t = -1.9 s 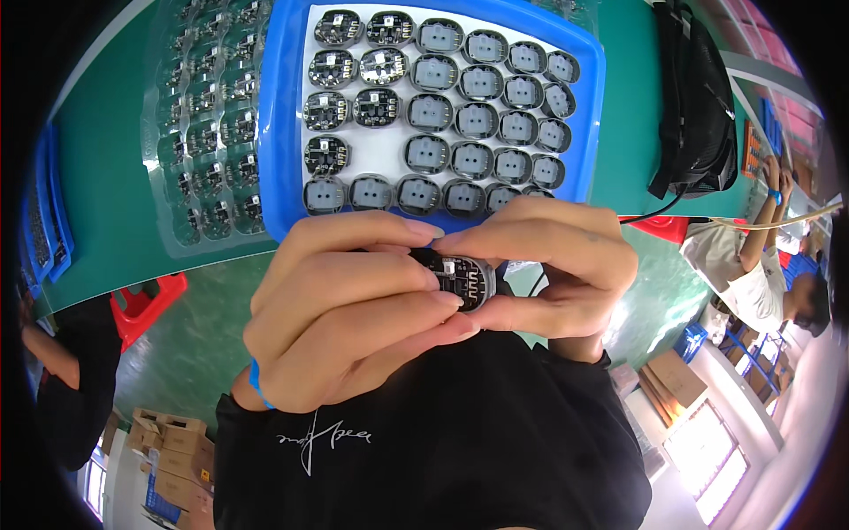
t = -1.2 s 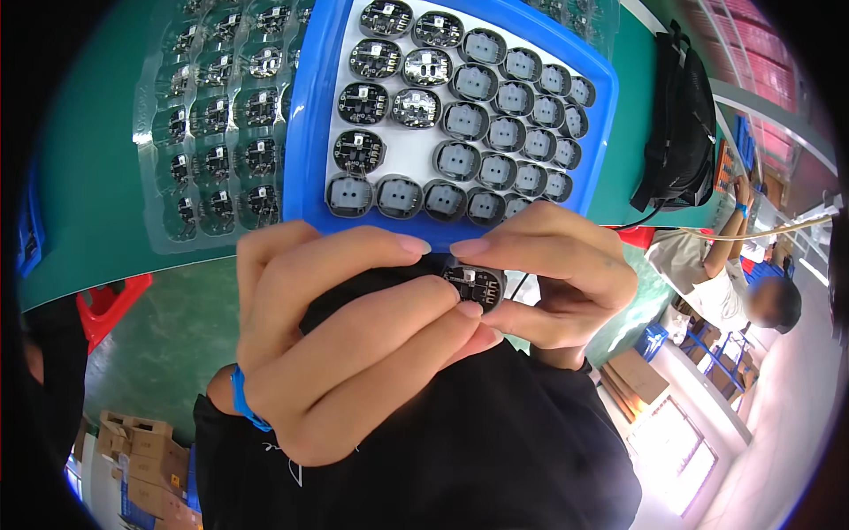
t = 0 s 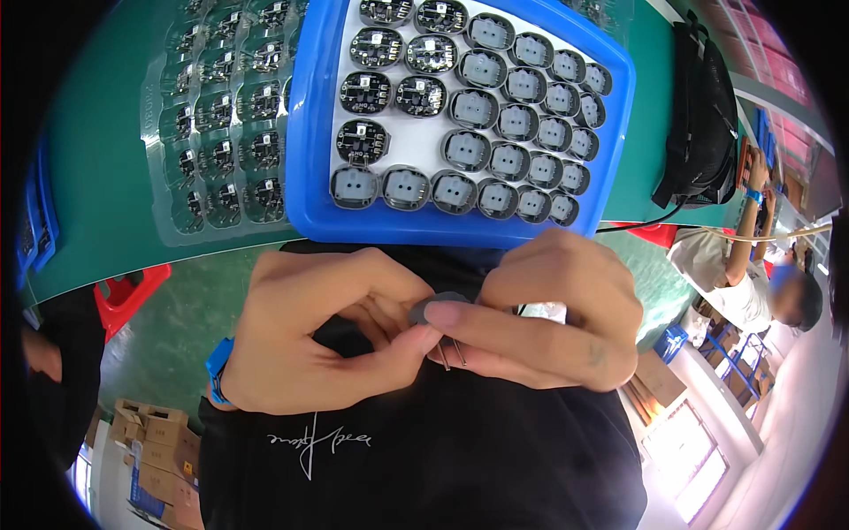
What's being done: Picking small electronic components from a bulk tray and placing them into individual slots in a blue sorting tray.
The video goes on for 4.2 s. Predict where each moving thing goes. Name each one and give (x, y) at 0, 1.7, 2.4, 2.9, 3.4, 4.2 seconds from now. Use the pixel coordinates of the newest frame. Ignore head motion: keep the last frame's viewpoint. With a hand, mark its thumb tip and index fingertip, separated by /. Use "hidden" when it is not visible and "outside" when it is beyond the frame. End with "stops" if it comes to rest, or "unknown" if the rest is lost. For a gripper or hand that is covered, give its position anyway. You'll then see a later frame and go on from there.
grey oval housing with circuit board: (440, 315) (420, 146) stops
small oval circuit board: hidden hidden hidden (519, 28) (369, 188) (380, 180)
small oval circuit board: hidden hidden hidden (535, 143) (419, 186) (413, 180)
left hand: (415, 336)/(416, 312) (294, 148)/(296, 131) outside (495, 29)/(505, 13) (340, 220)/(349, 204) (345, 220)/(363, 194)
right hand: (437, 350)/(432, 307) (510, 158)/(531, 108) outside (563, 161)/(574, 146) (435, 215)/(443, 204) (437, 218)/(431, 203)

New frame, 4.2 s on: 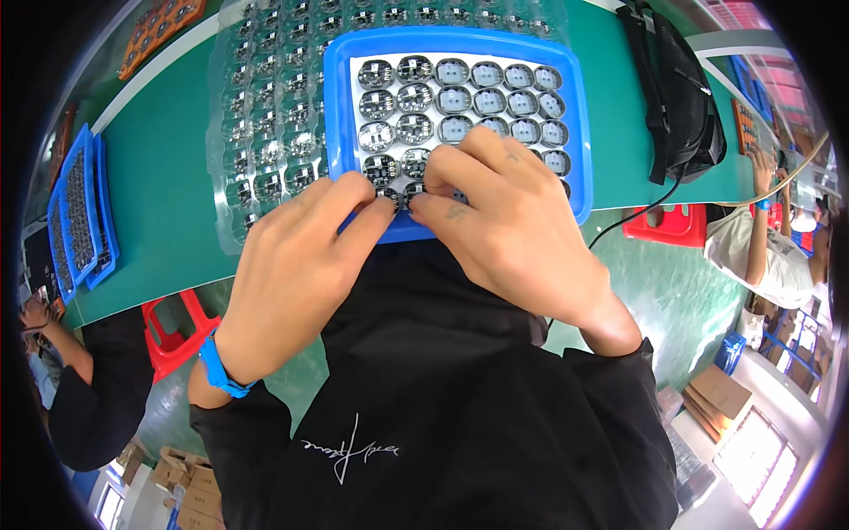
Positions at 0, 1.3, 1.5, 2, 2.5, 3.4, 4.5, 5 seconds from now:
small oval circuit board: hidden (457, 40) (452, 72) stops
small oval circuit board: hidden hidden hidden hidden hidden (470, 20) (451, 105) (449, 104)
small oval circuit board: hidden hidden hidden hidden hidden (496, 22) (481, 106) (484, 105)
left hand: (365, 232)/(375, 208) (445, 34)/(429, 23) (435, 75)/(433, 62) (435, 84)/(437, 70) (435, 85)/(439, 74) (461, 16)/(450, 6) (434, 124)/(438, 112) (506, 22)/(492, 10)
right hand: (438, 222)/(429, 209) (510, 74)/(506, 62) (498, 90)/(497, 76) (494, 91)/(493, 74) (490, 89)/(490, 72) (513, 27)/(507, 19) (503, 125)/(500, 108) (552, 37)/(549, 23)

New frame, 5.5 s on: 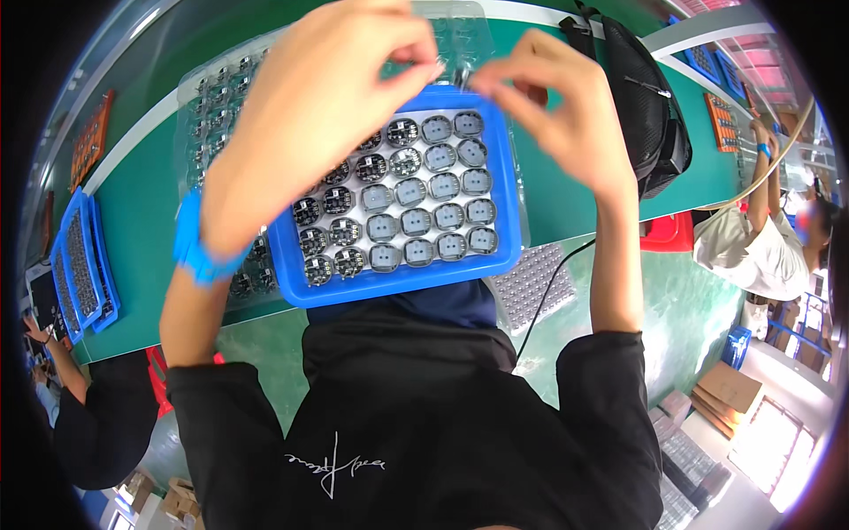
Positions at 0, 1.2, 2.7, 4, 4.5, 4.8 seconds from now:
small oval circuit board: (436, 66) (375, 197) (387, 225) stops
small oval circuit board: (464, 78) (407, 193) (421, 217) stops
small oval circuit board: hidden hidden (387, 94) (399, 259) (396, 257) (400, 252)
small oval circuit board: hidden hidden (419, 94) (433, 254) (427, 250) (424, 244)
left hand: (441, 86)/(431, 65) (361, 220)/(361, 205) (298, 145)/(294, 113) (385, 288)/(387, 268) (374, 291)/(386, 265) (375, 281)/(389, 257)
right hand: (482, 94)/(474, 80) (440, 211)/(446, 203) (512, 106)/(507, 83) (454, 274)/(453, 258) (442, 272)/(441, 257) (439, 269)/(437, 250)

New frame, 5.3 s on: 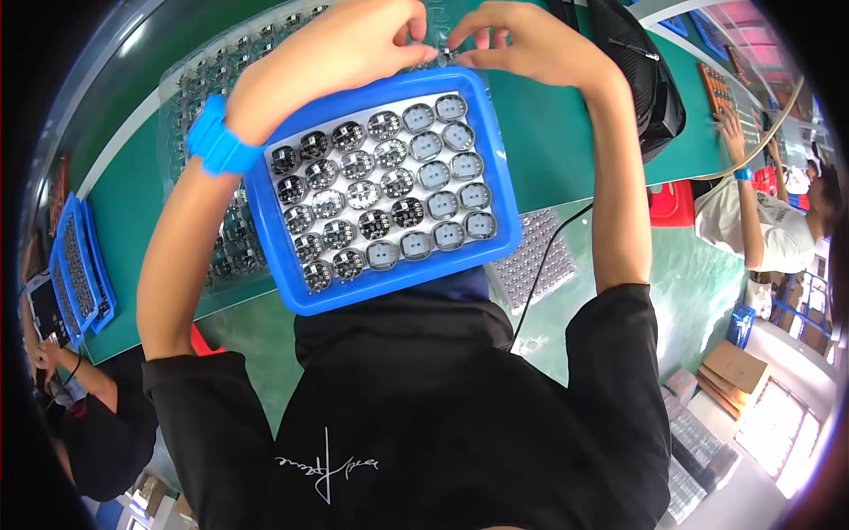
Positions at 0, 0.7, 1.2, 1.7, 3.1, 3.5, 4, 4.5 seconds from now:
small oval circuit board: (396, 137) (374, 266) (382, 261) (378, 261) hidden hidden hidden (382, 262)
small oval circuit board: (448, 56) (420, 257) (415, 248) (404, 252) hidden hidden hidden (415, 252)
left hand: (422, 54)/(405, 47) (350, 292)/(354, 271) (363, 290)/(372, 269) (356, 302)/(371, 273) (142, 279)/(151, 269) (147, 278)/(156, 271) (141, 268)/(151, 261) (268, 226)/(248, 192)
right hand: (468, 52)/(465, 45) (449, 276)/(442, 258) (438, 271)/(430, 257) (424, 283)/(420, 260) outside outside outside (506, 95)/(510, 101)

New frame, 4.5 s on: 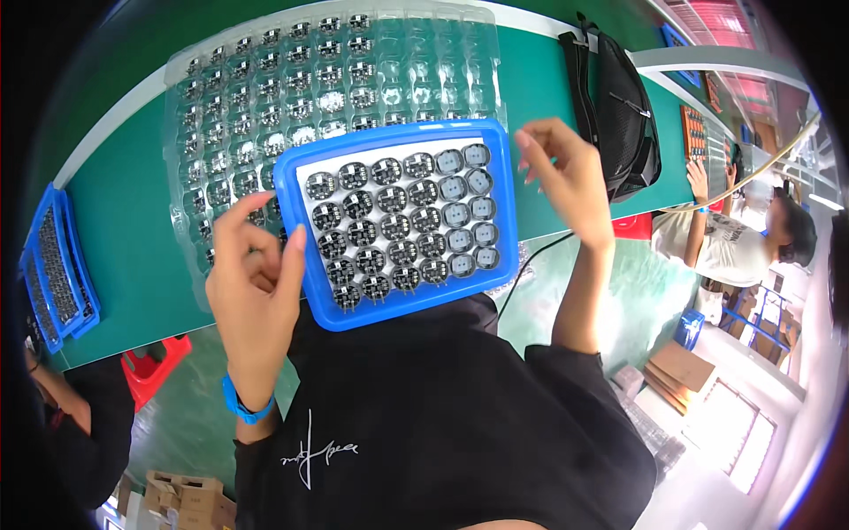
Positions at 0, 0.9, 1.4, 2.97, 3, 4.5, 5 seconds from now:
grey oval housing with circuit board: (370, 260) (329, 290) (382, 245) (382, 245) (382, 245) hidden hidden
blue sorting tray with white liner: (402, 223) (368, 242) (414, 210) stops
small oval circuit board: (346, 295) (311, 324) (358, 289) (358, 289) (358, 289) hidden hidden
small oval circuit board: (375, 286) (341, 315) (389, 278) (389, 278) (389, 278) hidden hidden
small oval circuit board: (386, 171) (345, 195) (406, 162) stops
small oval circuit board: (419, 164) (379, 188) (438, 160) stops
small oval circuit board: (391, 199) (349, 225) (406, 192) hidden hidden hidden hidden
small oval circuit board: (422, 192) (380, 218) (436, 187) hidden hidden hidden hidden
small oval circuit board: (395, 227) (357, 254) (409, 221) hidden hidden hidden hidden
small oval circuit board: (424, 219) (388, 246) (443, 214) (443, 214) (443, 214) hidden hidden
small oval circuit board: (402, 252) (363, 281) (427, 238) stops
small oval circuit board: (431, 244) (394, 274) (443, 241) hidden hidden hidden hidden
small oval circuit board: (405, 277) (369, 308) (417, 274) stops
small oval circuit board: (434, 270) (401, 299) (445, 266) stops
left hand: (294, 236)/(272, 200) (257, 277)/(235, 233) (267, 167)/(261, 130) (453, 158)/(451, 151) (453, 158)/(451, 152) (449, 204)/(451, 199) (447, 192)/(446, 189)
right hand: (519, 138)/(519, 140) (471, 198)/(476, 199) (488, 64)/(494, 67) (498, 141)/(500, 130) (500, 142)/(501, 129) (510, 187)/(515, 179) (490, 176)/(501, 175)

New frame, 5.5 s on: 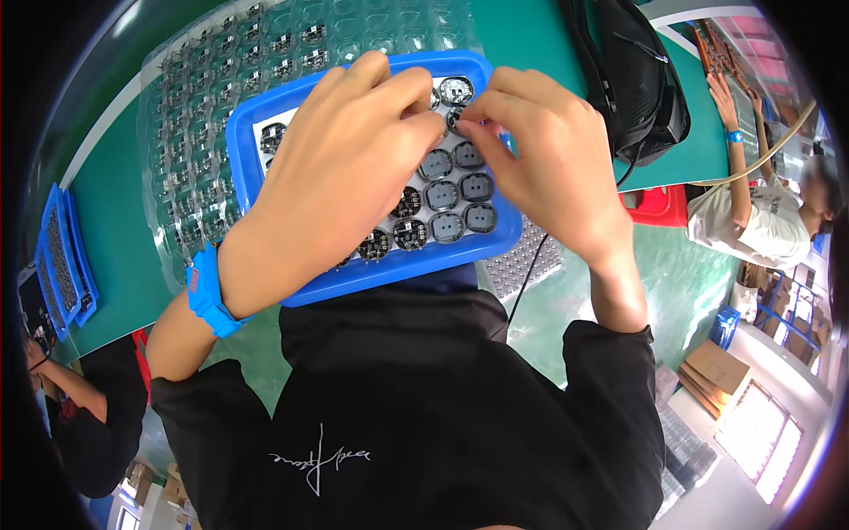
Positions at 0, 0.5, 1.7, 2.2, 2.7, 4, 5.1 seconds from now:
small oval circuit board: hidden hidden hidden hidden hidden (338, 113) (429, 199)
small oval circuit board: hidden hidden hidden hidden hidden (462, 150) (455, 192)
left hand: (419, 142)/(419, 130) (414, 134)/(410, 120) (411, 187)/(419, 169) (413, 186)/(416, 175) (402, 187)/(409, 172) (309, 129)/(309, 109) (409, 230)/(416, 206)
right hand: (471, 123)/(485, 120) (472, 124)/(463, 106) (484, 174)/(484, 157) (479, 178)/(484, 164) (477, 174)/(479, 159) (490, 169)/(484, 145) (479, 221)/(476, 198)

